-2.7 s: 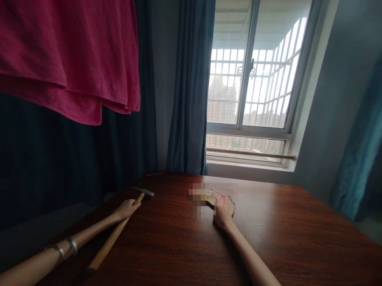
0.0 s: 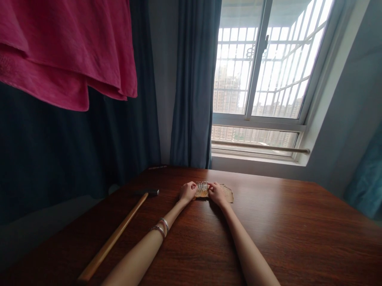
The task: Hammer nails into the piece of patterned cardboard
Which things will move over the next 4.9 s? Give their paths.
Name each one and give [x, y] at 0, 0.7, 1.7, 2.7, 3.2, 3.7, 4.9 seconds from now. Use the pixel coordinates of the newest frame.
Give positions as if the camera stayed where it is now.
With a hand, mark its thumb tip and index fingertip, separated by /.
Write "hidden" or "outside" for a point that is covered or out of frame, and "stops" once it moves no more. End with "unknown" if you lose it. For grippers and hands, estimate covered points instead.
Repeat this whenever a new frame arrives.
left hand: [197, 187]/[197, 187] [197, 187]/[198, 187] [193, 212]/[192, 210] [196, 184]/[195, 178] [199, 187]/[200, 187] [200, 188]/[200, 188] [194, 221]/[190, 215]
right hand: [211, 189]/[208, 185] [208, 186]/[207, 187] [206, 218]/[207, 212] [209, 187]/[209, 180] [207, 188]/[205, 187] [208, 188]/[206, 192] [205, 220]/[206, 214]

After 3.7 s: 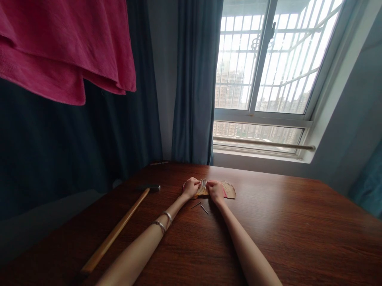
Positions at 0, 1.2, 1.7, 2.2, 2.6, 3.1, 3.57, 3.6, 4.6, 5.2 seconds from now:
left hand: [201, 184]/[201, 184] [194, 217]/[190, 211] [192, 217]/[190, 209] [199, 192]/[196, 191] [199, 186]/[199, 185] [203, 184]/[203, 184] [200, 188]/[199, 189] [200, 192]/[198, 193] [203, 185]/[205, 185] [205, 184]/[205, 185]
right hand: [209, 184]/[207, 188] [206, 216]/[206, 210] [203, 213]/[205, 206] [206, 185]/[207, 184] [208, 186]/[206, 181] [208, 184]/[206, 185] [204, 188]/[205, 190] [203, 191]/[205, 193] [208, 186]/[204, 185] [209, 183]/[206, 183]

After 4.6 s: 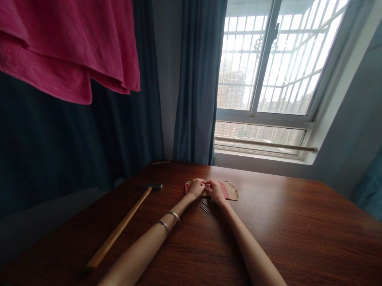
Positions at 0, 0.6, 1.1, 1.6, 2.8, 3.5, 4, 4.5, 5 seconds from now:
patterned cardboard piece: [212, 191] [212, 191] [212, 191] [212, 191] [209, 189] [210, 188] [209, 188] [221, 191] [240, 205]
left hand: [204, 185]/[207, 185] [207, 183]/[207, 185] [206, 183]/[206, 184] [192, 203]/[190, 203] [196, 195]/[192, 195] [202, 245]/[209, 223] [194, 209]/[202, 200] [196, 205]/[203, 195] [239, 213]/[235, 192]
right hand: [209, 186]/[206, 185] [210, 182]/[208, 183] [207, 183]/[207, 186] [207, 199]/[211, 199] [214, 197]/[216, 184] [215, 195]/[219, 185] [214, 196]/[218, 186] [227, 199]/[230, 190] [253, 215]/[251, 198]

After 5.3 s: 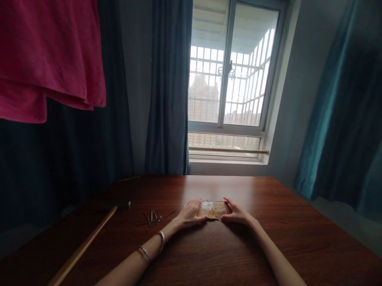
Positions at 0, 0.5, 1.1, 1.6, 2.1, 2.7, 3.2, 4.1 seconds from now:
metal nail: [169, 214] [169, 214] hidden hidden [176, 204] [203, 200] [204, 203] [205, 206]
left hand: [207, 219]/[203, 199] [206, 225]/[206, 203] [195, 206]/[195, 202] [168, 217]/[168, 215] [172, 212]/[172, 212] [203, 202]/[203, 204] [205, 205]/[205, 206] [204, 207]/[206, 208]
right hand: [224, 219]/[223, 198] [228, 221]/[224, 200] [228, 213]/[226, 197] [234, 203]/[231, 197] [234, 205]/[230, 200] [232, 206]/[229, 201] [232, 206]/[229, 202] [208, 199]/[204, 192]

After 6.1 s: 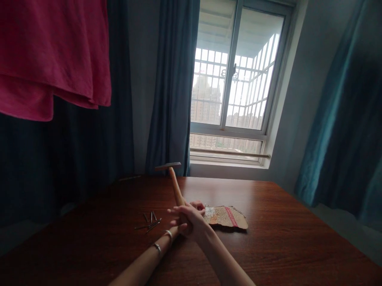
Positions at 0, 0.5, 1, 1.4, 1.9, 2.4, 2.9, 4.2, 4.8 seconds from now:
wooden-handled hammer: [178, 196] [226, 199] [227, 204] [228, 207] [226, 210] [226, 211] hidden [225, 217] [225, 214]
right hand: [176, 209]/[177, 203] [228, 199]/[222, 204] unknown

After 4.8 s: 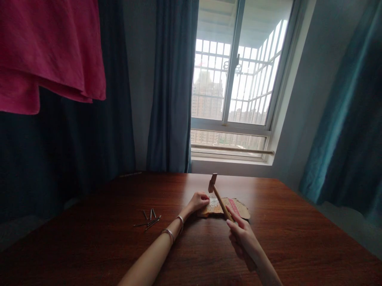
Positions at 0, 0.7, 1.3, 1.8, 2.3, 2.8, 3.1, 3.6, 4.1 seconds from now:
wooden-handled hammer: [226, 213] [226, 215] [226, 215] [225, 214] [225, 216] [225, 215] [226, 214] [251, 213] [261, 222]
left hand: [208, 200]/[210, 202] [209, 201]/[209, 202] [209, 201]/[210, 202] [208, 201]/[209, 203] [208, 201]/[209, 202] [208, 201]/[209, 202] [208, 202]/[209, 202] [209, 203]/[211, 195] [209, 208]/[208, 194]
right hand: [229, 219]/[228, 208] [228, 220]/[228, 209] [227, 220]/[227, 209] [227, 220]/[227, 208] [226, 221]/[227, 209] [227, 221]/[227, 209] [228, 220]/[227, 209] [249, 217]/[249, 208] [262, 229]/[261, 221]

